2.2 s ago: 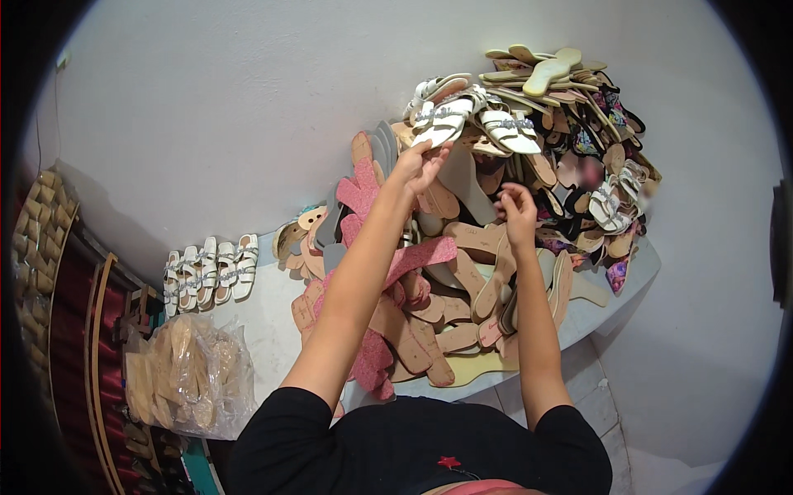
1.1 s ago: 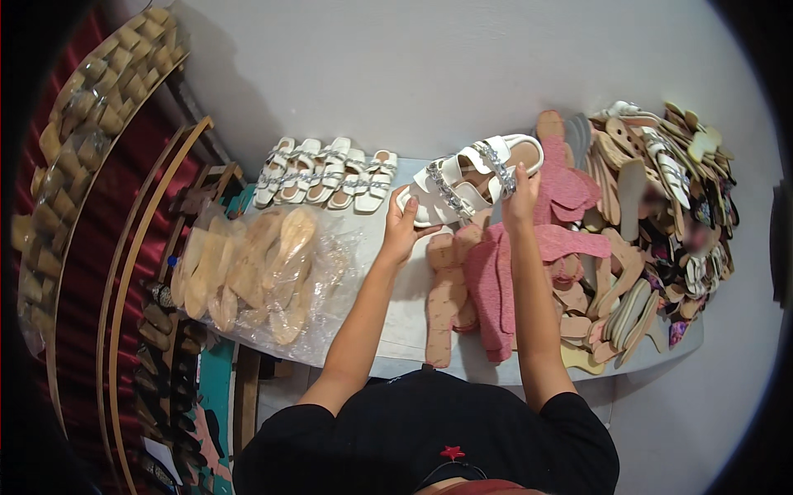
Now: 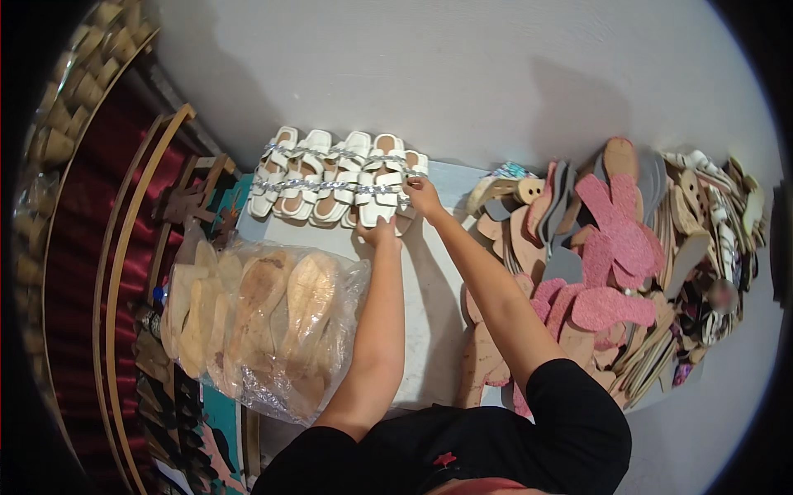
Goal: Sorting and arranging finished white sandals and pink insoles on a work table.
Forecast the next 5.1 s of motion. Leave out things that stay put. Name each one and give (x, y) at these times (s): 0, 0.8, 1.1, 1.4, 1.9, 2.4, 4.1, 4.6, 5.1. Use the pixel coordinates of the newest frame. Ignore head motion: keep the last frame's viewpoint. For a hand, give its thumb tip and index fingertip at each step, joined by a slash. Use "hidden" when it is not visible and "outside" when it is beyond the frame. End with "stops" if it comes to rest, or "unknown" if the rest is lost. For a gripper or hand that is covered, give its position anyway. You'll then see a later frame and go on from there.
pair of white sandals: (726, 233) (726, 233) (726, 233) (726, 233) (726, 230) (674, 292) (432, 196) (435, 198) (442, 205)
left hand: (382, 217)/(359, 218) (520, 225)/(506, 213) (606, 246)/(602, 237) (632, 254)/(630, 247) (643, 267)/(641, 261) (660, 270)/(665, 262) (419, 234)/(411, 226) (420, 234)/(413, 226) (433, 241)/(417, 232)
right hand: (404, 189)/(412, 180) (624, 250)/(624, 243) (708, 266)/(709, 269) (728, 252)/(718, 249) (726, 242)/(722, 238) (660, 334)/(662, 316) (439, 225)/(450, 215) (438, 228)/(452, 216) (482, 253)/(486, 244)

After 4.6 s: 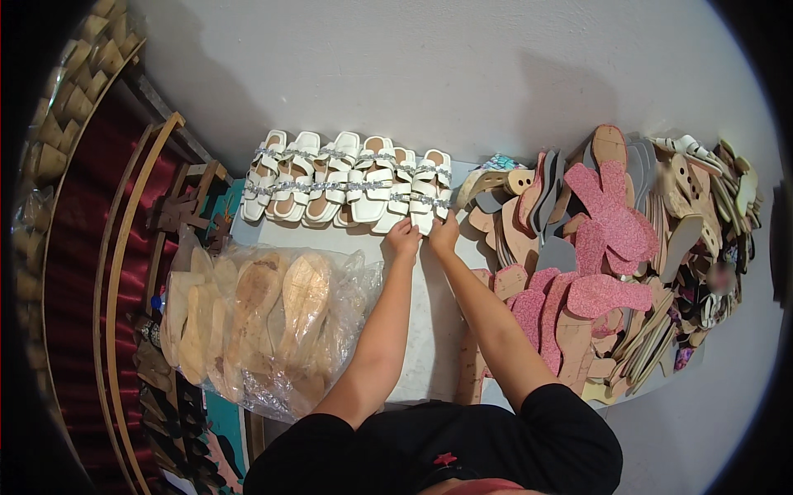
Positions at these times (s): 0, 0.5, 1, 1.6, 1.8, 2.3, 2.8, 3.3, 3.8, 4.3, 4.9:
pair of white sandals: (689, 150) (689, 150) (689, 150) (689, 150) (683, 146) (699, 189) (509, 232) (408, 180) (413, 181) (417, 187) (417, 187)
bunch of pink and tan insoles: (523, 324) (523, 324) (523, 324) (523, 324) (523, 324) (523, 324) (523, 324) (523, 324) (523, 324) (523, 324) (516, 338)
left hand: (416, 227)/(409, 220) (429, 233)/(413, 225) (570, 246)/(571, 240) (618, 247)/(620, 240) (611, 241)/(612, 233) (627, 239)/(627, 234) (503, 244)/(493, 227) (400, 194)/(393, 191) (404, 207)/(386, 210) (505, 314)/(494, 297) (501, 328)/(499, 315)
right hand: (434, 221)/(448, 208) (479, 244)/(482, 235) (671, 218)/(674, 209) (699, 165)/(716, 148) (697, 166)/(703, 151) (703, 216)/(717, 211) (512, 307)/(519, 287) (475, 301)/(475, 284) (480, 302)/(479, 289) (571, 331)/(578, 323) (513, 378)/(538, 351)

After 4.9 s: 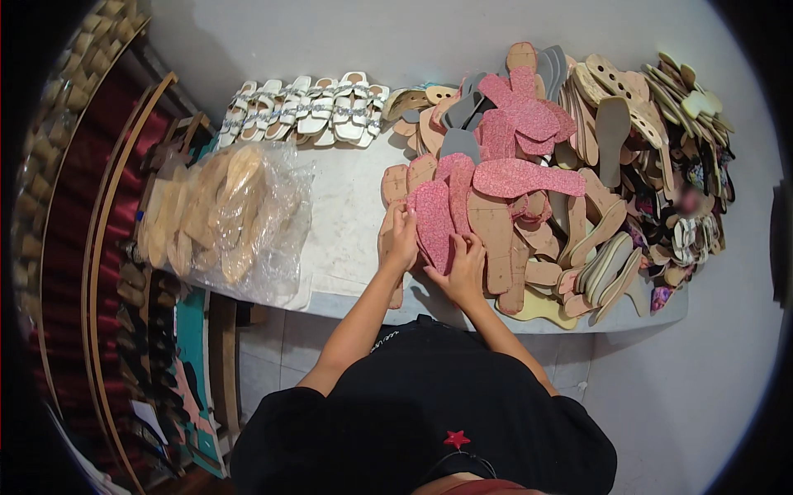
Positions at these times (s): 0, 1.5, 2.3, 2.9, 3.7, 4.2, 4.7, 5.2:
bunch of pink and tan insoles: (431, 220) (425, 207) (463, 119) (445, 122) (435, 130) stops
pink glitter insole: hidden hidden hidden (475, 150) (400, 211) (355, 225) (353, 228) (350, 231)
left hand: (417, 212)/(417, 202) (404, 222)/(396, 208) (422, 108)/(417, 101) (428, 138)/(415, 121) (332, 200)/(349, 189) (324, 207)/(354, 196) (320, 208)/(358, 200) (341, 216)/(351, 199)
right hand: (435, 266)/(457, 236) (432, 248)/(456, 231) (457, 135)/(505, 130) (457, 167)/(468, 153) (391, 236)/(409, 204) (351, 263)/(369, 221) (344, 268)/(366, 227) (349, 262)/(366, 228)

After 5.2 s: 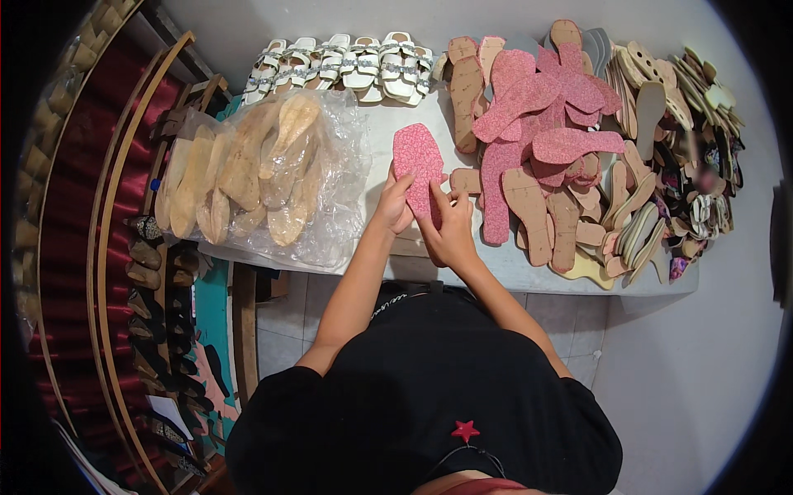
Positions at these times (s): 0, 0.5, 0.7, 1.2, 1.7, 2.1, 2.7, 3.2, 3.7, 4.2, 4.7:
pink glitter insole: (423, 186) (409, 208) (408, 207) (402, 205) (402, 205) (402, 205) (402, 205) hidden hidden hidden hidden
pink glitter insole with tan back: (529, 215) (529, 215) (528, 210) (536, 215) (518, 213) (524, 211) (510, 196) (494, 192) (493, 201) (489, 202) (486, 203)
pink glitter insole: (496, 192) (496, 192) (496, 192) (496, 192) (495, 191) (475, 195) (465, 198) (415, 194) (408, 199) stops
left hand: (412, 170)/(419, 153) (402, 189)/(390, 181) (398, 189)/(382, 180) (463, 195)/(452, 189) (478, 202)/(473, 195) (455, 205)/(452, 195) (457, 225)/(436, 196) (416, 212)/(385, 196) (410, 213)/(382, 207) stops
right hand: (422, 218)/(440, 183) (463, 216)/(485, 191) (515, 226)/(543, 206) (529, 226)/(532, 215) (521, 223)/(524, 214) (530, 212)/(526, 207) (521, 191)/(510, 185) (504, 186)/(496, 188) (502, 193)/(495, 198) unknown

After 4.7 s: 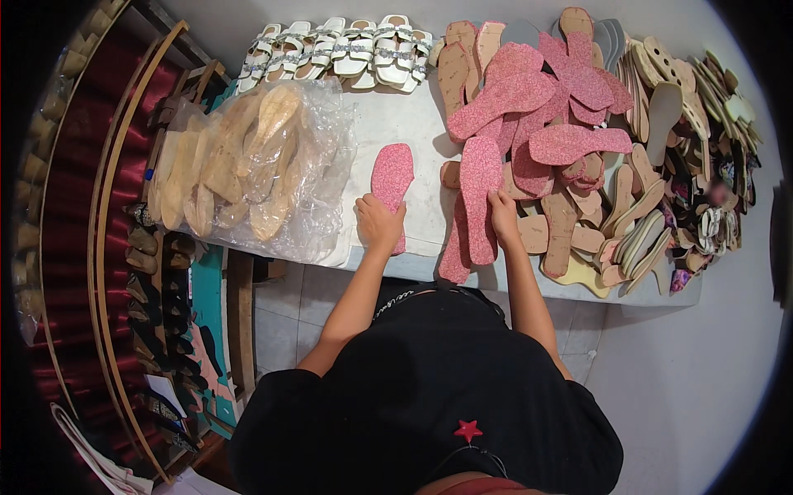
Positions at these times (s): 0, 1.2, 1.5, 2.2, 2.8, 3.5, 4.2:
pink glitter insole with tan back: (480, 198) (469, 174) (480, 182) (480, 182) (403, 193) (388, 195) (387, 195)
pink glitter insole: (457, 239) (386, 196) (386, 198) (386, 199) (378, 200) (382, 202) hidden
tan insole with pink edge: (454, 176) (454, 176) (454, 176) (454, 176) (454, 176) (454, 176) (532, 227)
left hand: (402, 205)/(372, 200) (382, 206)/(379, 201) (383, 206)/(378, 202) (381, 209)/(374, 208) (378, 205)/(367, 198) (382, 204)/(372, 190) (479, 217)/(485, 190)
right hand: (490, 192)/(485, 198) (476, 165)/(466, 166) (489, 180)/(479, 177) (490, 181)/(480, 182) (411, 186)/(414, 184) (402, 191)/(416, 177) (512, 197)/(521, 203)

